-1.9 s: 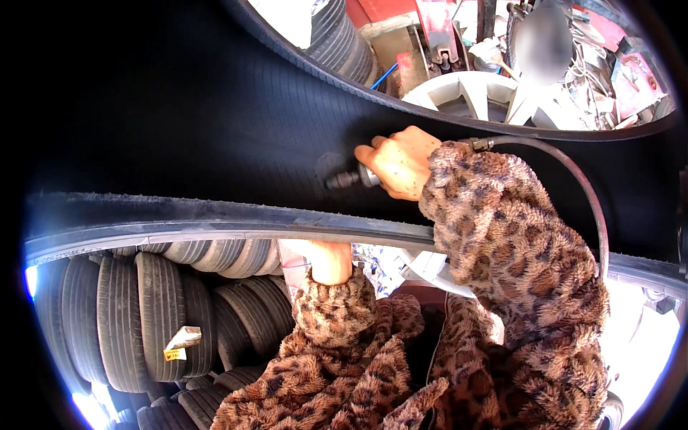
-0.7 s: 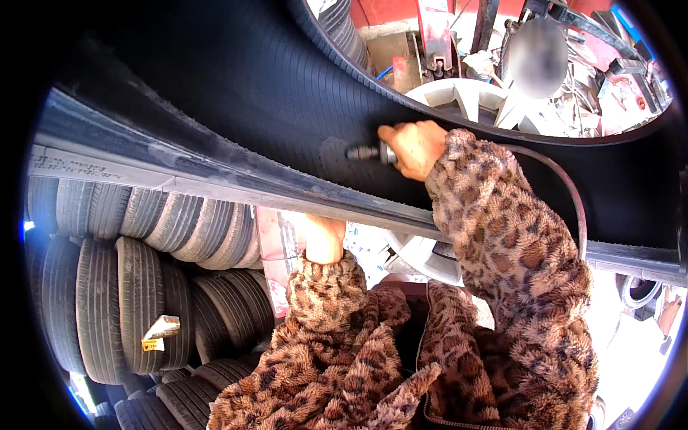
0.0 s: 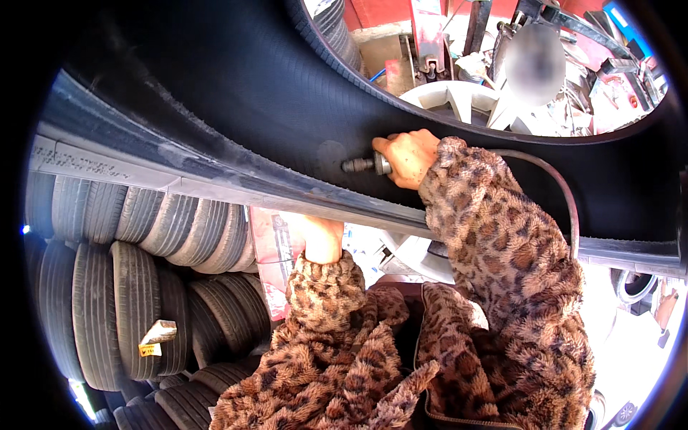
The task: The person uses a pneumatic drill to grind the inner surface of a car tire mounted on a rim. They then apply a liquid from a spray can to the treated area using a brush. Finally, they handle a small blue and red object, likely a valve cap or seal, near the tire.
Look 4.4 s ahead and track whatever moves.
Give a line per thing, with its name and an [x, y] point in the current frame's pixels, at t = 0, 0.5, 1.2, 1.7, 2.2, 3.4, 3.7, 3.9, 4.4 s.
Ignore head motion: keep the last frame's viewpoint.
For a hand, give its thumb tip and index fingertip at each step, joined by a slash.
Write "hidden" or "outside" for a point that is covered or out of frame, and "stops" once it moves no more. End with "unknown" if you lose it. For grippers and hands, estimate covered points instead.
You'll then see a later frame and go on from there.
pneumatic grinder with air hose: [383, 163] [378, 174] [378, 177] [374, 185] [386, 164] [385, 167] [382, 176] [384, 169] [380, 169]
black car tire with ribbed inner liner: [342, 153] [350, 157] [333, 159] [330, 161] [334, 158] [339, 157] [336, 156] stops
left hand: [270, 201]/[296, 170] [266, 205]/[281, 186] [280, 223]/[284, 204] [292, 220]/[285, 204] [319, 211]/[302, 199] [314, 206]/[298, 194] [314, 208]/[298, 195] [312, 209]/[296, 197] [318, 221]/[303, 209]
right hand: [399, 167]/[388, 148] [398, 175]/[385, 158] [400, 182]/[385, 165] [397, 184]/[383, 168] [405, 166]/[392, 147] [406, 175]/[390, 157] [405, 180]/[390, 160] [404, 178]/[390, 160] [396, 178]/[385, 161]

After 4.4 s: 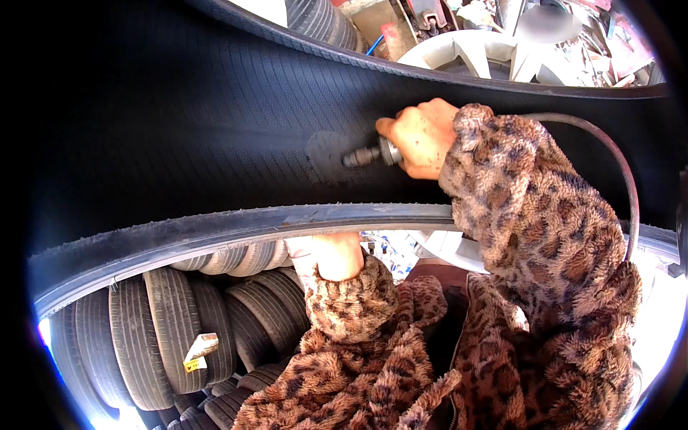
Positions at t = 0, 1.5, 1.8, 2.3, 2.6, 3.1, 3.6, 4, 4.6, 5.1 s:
pneumatic grinder with air hose: [389, 150] [359, 152] [359, 149] [363, 157] [362, 152] [363, 163] [356, 137] [362, 137] [373, 148] [358, 143]
right hand: [410, 158]/[394, 140] [385, 148]/[367, 129] [386, 146]/[368, 129] [387, 151]/[370, 134] [387, 148]/[370, 131] [388, 152]/[370, 137] [384, 141]/[367, 124] [389, 140]/[373, 123] [396, 148]/[376, 127] [385, 146]/[368, 129]

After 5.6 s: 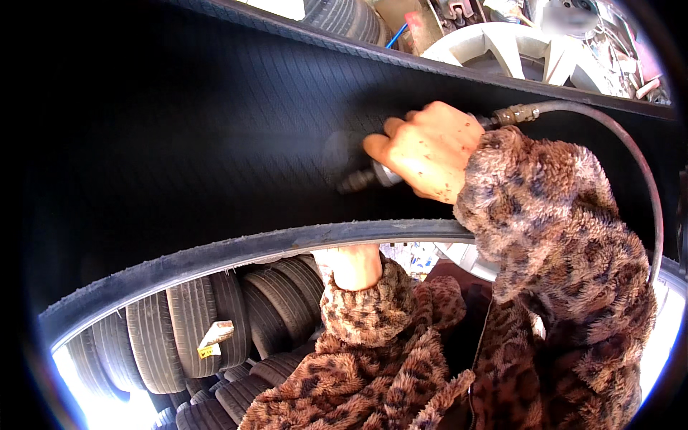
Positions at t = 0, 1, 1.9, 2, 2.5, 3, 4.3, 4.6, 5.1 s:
pneumatic grinder with air hose: [387, 172] [390, 167] [402, 151] [399, 120] [416, 161] [404, 145] [406, 152] [402, 159] [403, 167]
left hand: [354, 223]/[338, 216] [348, 221]/[329, 211] [368, 216]/[346, 202] [368, 212]/[345, 197] [370, 200]/[340, 186] [354, 204]/[332, 190] [343, 208]/[316, 200] [355, 216]/[328, 206] [347, 218]/[323, 207]
right hand: [417, 162]/[398, 149] [413, 158]/[399, 146] [427, 144]/[410, 128] [423, 132]/[407, 112] [437, 155]/[419, 135] [427, 149]/[411, 127] [433, 151]/[409, 133] [431, 158]/[406, 141] [432, 164]/[406, 148]

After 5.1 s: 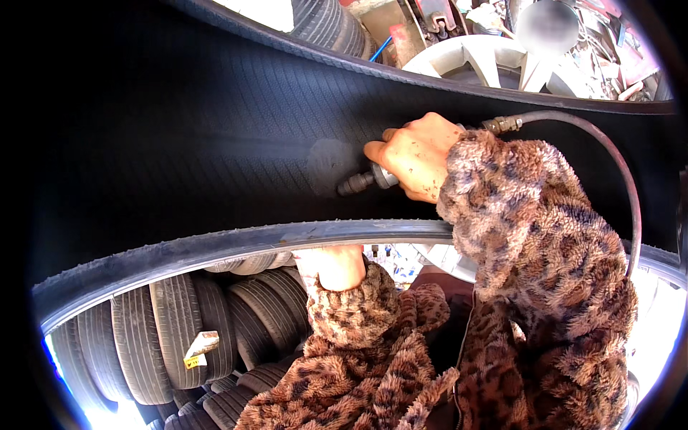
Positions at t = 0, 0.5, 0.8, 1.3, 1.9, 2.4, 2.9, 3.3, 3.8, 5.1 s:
pneumatic grinder with air hose: [385, 174] [386, 159] [392, 152] [393, 164] [390, 143] [402, 156] [401, 158] [401, 163] [400, 163] [404, 168]
left hand: [331, 225]/[308, 215] [334, 222]/[311, 210] [333, 221]/[311, 208] [337, 220]/[315, 207] [350, 219]/[324, 207] [348, 219]/[322, 208] [351, 222]/[325, 213] [349, 216]/[321, 207] [345, 215]/[317, 203] [353, 219]/[325, 207]
right hand: [413, 171]/[388, 156] [413, 160]/[388, 143] [419, 153]/[394, 138] [421, 161]/[398, 147] [416, 146]/[393, 130] [430, 155]/[403, 139] [430, 158]/[404, 142] [428, 162]/[402, 146] [426, 163]/[401, 148] [432, 166]/[401, 147]

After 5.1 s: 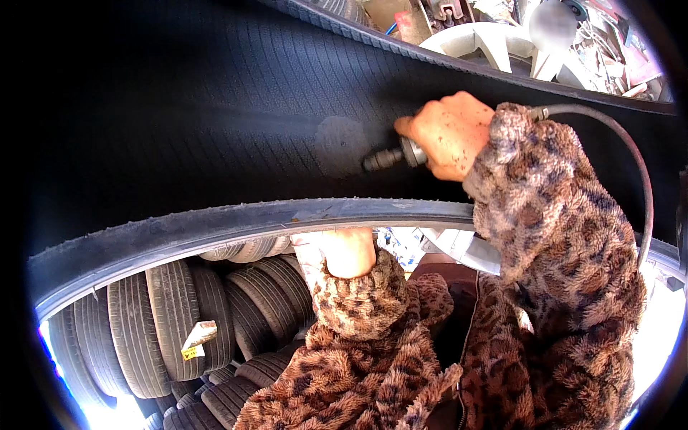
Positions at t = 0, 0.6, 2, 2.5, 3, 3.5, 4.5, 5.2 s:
pneumatic grinder with air hose: [413, 152] [400, 138] [375, 142] [392, 157] [379, 128] [371, 130] [391, 140] [399, 120]
left hand: [358, 204]/[327, 191] [345, 215]/[325, 198] [347, 208]/[320, 198] [348, 206]/[322, 198] [356, 205]/[331, 197] [339, 203]/[312, 192] [350, 205]/[322, 193] [353, 198]/[320, 186]
right hand: [442, 150]/[409, 130] [426, 140]/[402, 122] [405, 138]/[383, 121] [421, 150]/[398, 136] [404, 131]/[383, 112] [395, 134]/[376, 111] [418, 138]/[393, 124] [424, 126]/[402, 104]

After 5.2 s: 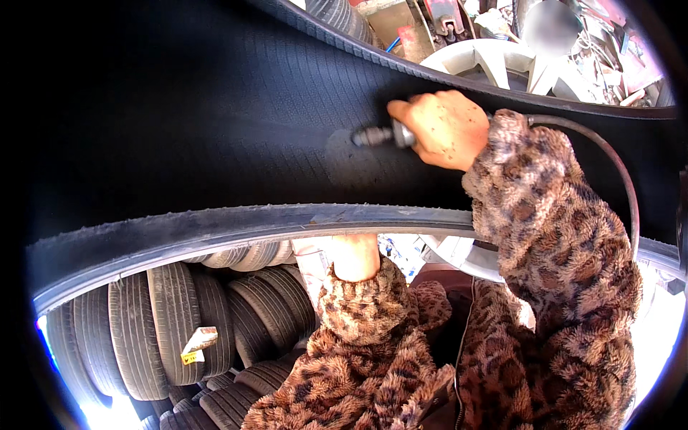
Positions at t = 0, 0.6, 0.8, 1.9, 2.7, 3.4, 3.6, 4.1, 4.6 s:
pneumatic grinder with air hose: [403, 133] [399, 152] [395, 143] [391, 128] [394, 131] [399, 174] [406, 138] [406, 145] [402, 160]
left hand: [358, 208]/[326, 195] [343, 203]/[323, 190] [341, 202]/[323, 189] [347, 201]/[327, 185] [360, 198]/[335, 182] [354, 202]/[330, 186] [352, 186]/[319, 176] [286, 215]/[302, 196] [351, 215]/[337, 206]
right hand: [426, 139]/[406, 118] [424, 152]/[400, 134] [420, 147]/[397, 128] [414, 138]/[394, 113] [415, 140]/[399, 119] [419, 177]/[398, 159] [425, 147]/[408, 129] [430, 150]/[408, 135] [430, 159]/[403, 146]

